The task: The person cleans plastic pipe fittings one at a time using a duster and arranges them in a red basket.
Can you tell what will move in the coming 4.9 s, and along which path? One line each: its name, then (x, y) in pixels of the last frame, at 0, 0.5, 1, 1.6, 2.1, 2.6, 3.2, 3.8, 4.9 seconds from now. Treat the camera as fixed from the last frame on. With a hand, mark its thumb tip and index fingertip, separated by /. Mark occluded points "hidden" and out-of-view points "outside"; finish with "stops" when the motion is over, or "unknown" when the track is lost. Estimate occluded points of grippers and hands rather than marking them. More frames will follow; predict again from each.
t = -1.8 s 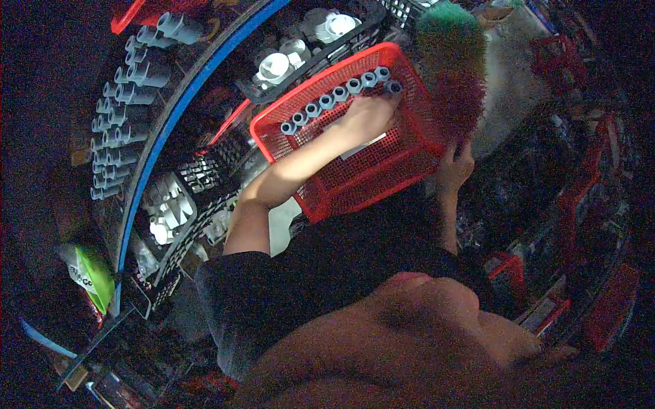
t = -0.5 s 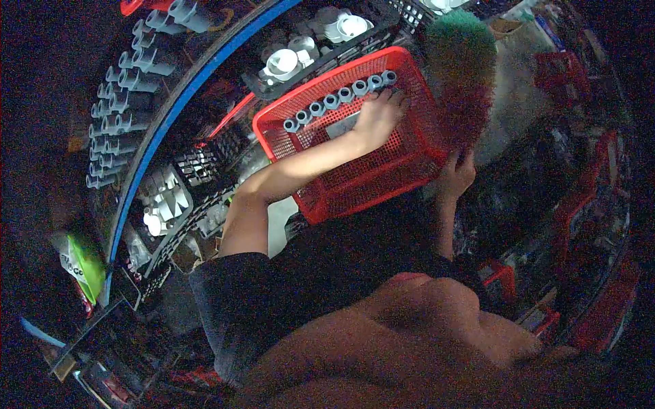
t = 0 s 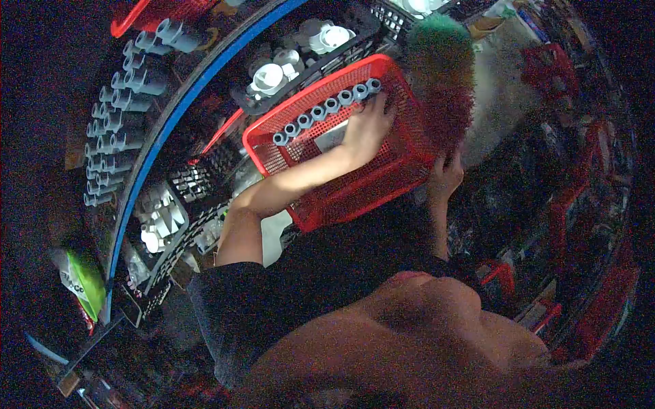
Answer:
left hand: (381, 121)/(389, 105) (378, 144)/(386, 115) (378, 144)/(382, 124) (376, 145)/(374, 146) (380, 143)/(384, 115) (378, 148)/(378, 127) (377, 143)/(382, 112) (373, 134)/(375, 126) (374, 134)/(371, 134)

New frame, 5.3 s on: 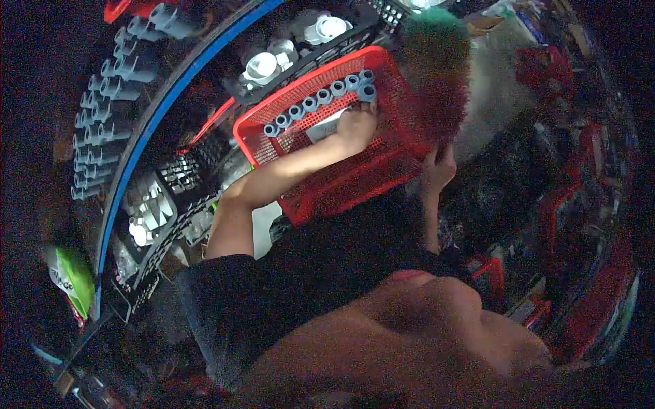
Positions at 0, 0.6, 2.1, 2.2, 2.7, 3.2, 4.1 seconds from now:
green, yellow and red duster: (437, 75) (433, 73) (425, 68) (422, 69) (407, 67) (358, 77) (339, 79)
gray plastic pipe fitting: (173, 21) (173, 21) (175, 16) (175, 17) (212, 26) (367, 102) hidden
left hand: (380, 130)/(372, 102) (368, 135)/(367, 126) (185, 15)/outside (186, 15)/outside (206, 35)/(190, 15) (367, 123)/(364, 96) (335, 119)/(335, 94)
right hand: (436, 143)/(446, 135) (435, 143)/(450, 133) (429, 154)/(439, 139) (429, 156)/(437, 140) (420, 157)/(425, 143) (391, 166)/(391, 153) (387, 168)/(386, 158)

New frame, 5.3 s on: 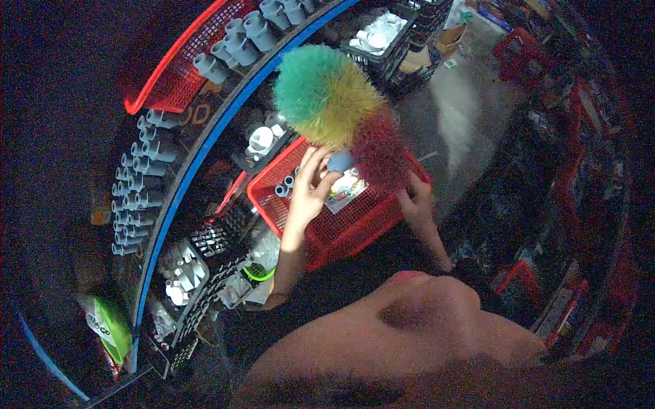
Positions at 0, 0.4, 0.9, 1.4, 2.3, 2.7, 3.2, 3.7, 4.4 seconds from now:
green, yellow and red duster: (343, 112) (326, 123) (322, 125) (334, 115) (302, 150) (313, 137) (330, 119) (333, 111) (309, 136)
gray plastic pipe fitting: (340, 162) (337, 163) (333, 164) (329, 165) hidden hidden (303, 151) hidden hidden
left hand: (339, 174)/(328, 146) (324, 175)/(322, 155) (312, 169)/(306, 153) (327, 169)/(331, 156) (312, 171)/(302, 156) (319, 176)/(307, 161) (295, 155)/(261, 132) (335, 176)/(326, 152) (331, 184)/(329, 167)
right hand: (400, 186)/(400, 171) (381, 197)/(379, 180) (379, 197)/(380, 182) (387, 191)/(386, 175) (374, 204)/(372, 184) (374, 201)/(374, 179) (382, 186)/(382, 171) (381, 189)/(381, 173) (375, 201)/(372, 183)

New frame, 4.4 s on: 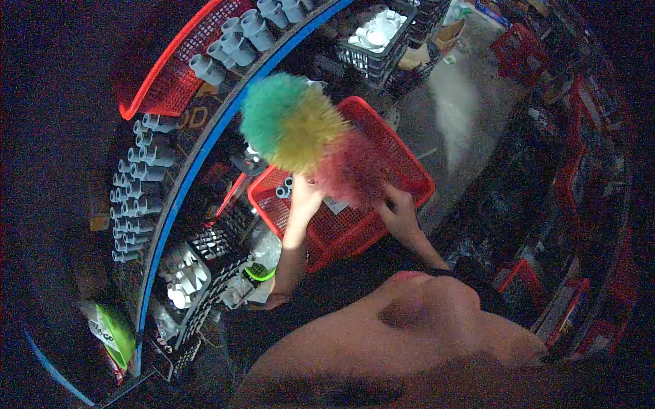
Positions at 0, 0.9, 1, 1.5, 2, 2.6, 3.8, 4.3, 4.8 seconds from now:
green, yellow and red duster: (310, 138) (316, 141) (307, 153) (353, 108) (368, 102) (365, 100) (323, 130) (307, 146) (298, 153)
gray plastic pipe fitting: hidden hidden hidden (338, 164) (331, 160) (314, 155) (337, 162) (322, 189) hidden
left hand: (334, 186)/(331, 169) (325, 173)/(314, 163) (319, 180)/(315, 175) (335, 178)/(331, 172) (325, 179)/(311, 174) (312, 176)/(297, 167) (317, 174)/(314, 164) (299, 173)/(298, 163) (296, 174)/(295, 166)
right hand: (379, 203)/(375, 184) (386, 205)/(381, 194) (381, 208)/(379, 198) (392, 193)/(389, 178) (396, 186)/(393, 175) (395, 188)/(390, 184) (384, 194)/(382, 183) (384, 203)/(380, 187) (380, 208)/(374, 192)

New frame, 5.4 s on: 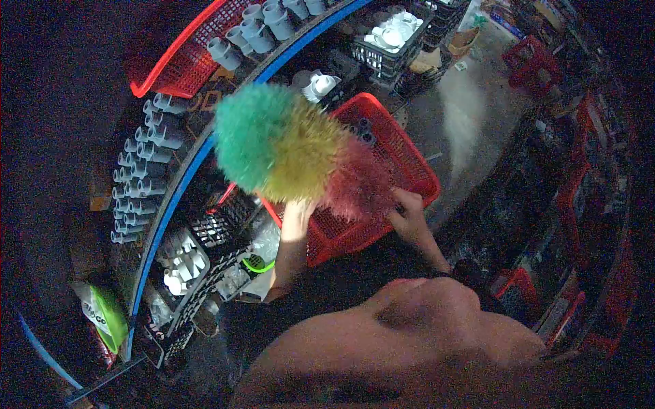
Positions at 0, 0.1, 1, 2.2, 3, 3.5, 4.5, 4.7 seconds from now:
green, yellow and red duster: (300, 153) (312, 133) (331, 122) (327, 121) (324, 131) (333, 120) (308, 148) (319, 135)
left hand: (305, 167)/(309, 157) (304, 166)/(308, 156) (321, 162)/(319, 148) (312, 158)/(308, 141) (298, 157)/(293, 142) (313, 158)/(308, 140) (301, 162)/(296, 151) (296, 157)/(289, 144)
right hand: (386, 208)/(384, 197) (388, 203)/(385, 186) (394, 196)/(391, 178) (391, 195)/(389, 178) (393, 198)/(390, 180) (394, 194)/(392, 176) (382, 206)/(377, 188) (387, 200)/(383, 183)

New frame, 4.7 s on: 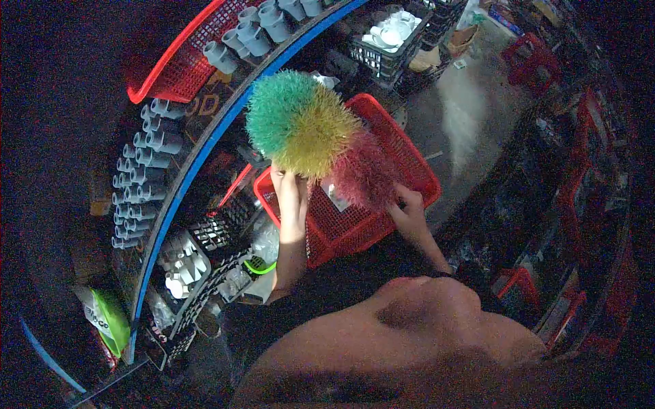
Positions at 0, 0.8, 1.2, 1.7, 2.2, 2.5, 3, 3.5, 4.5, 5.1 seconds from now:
green, yellow and red duster: (318, 138) (340, 109) (338, 113) (357, 100) (342, 114) (349, 109) (335, 118) (350, 105) (340, 110) (342, 109)
gray plastic pipe fitting: hidden hidden (332, 153) (360, 183) (339, 164) (340, 166) (336, 167) (339, 165) (337, 166) hidden
left hand: (296, 161)/(288, 147) (343, 172)/(294, 134) (330, 169)/(314, 145) (349, 186)/(353, 173) (328, 164)/(324, 154) (334, 171)/(330, 159) (321, 166)/(316, 157) (334, 171)/(334, 160) (329, 169)/(328, 159) (336, 173)/(334, 164)
right hand: (388, 203)/(384, 185) (388, 187)/(384, 181) (387, 190)/(383, 186) (397, 184)/(394, 182) (389, 197)/(384, 182) (393, 195)/(390, 182) (389, 200)/(385, 186) (395, 190)/(392, 177) (391, 193)/(389, 179) (391, 195)/(387, 180)

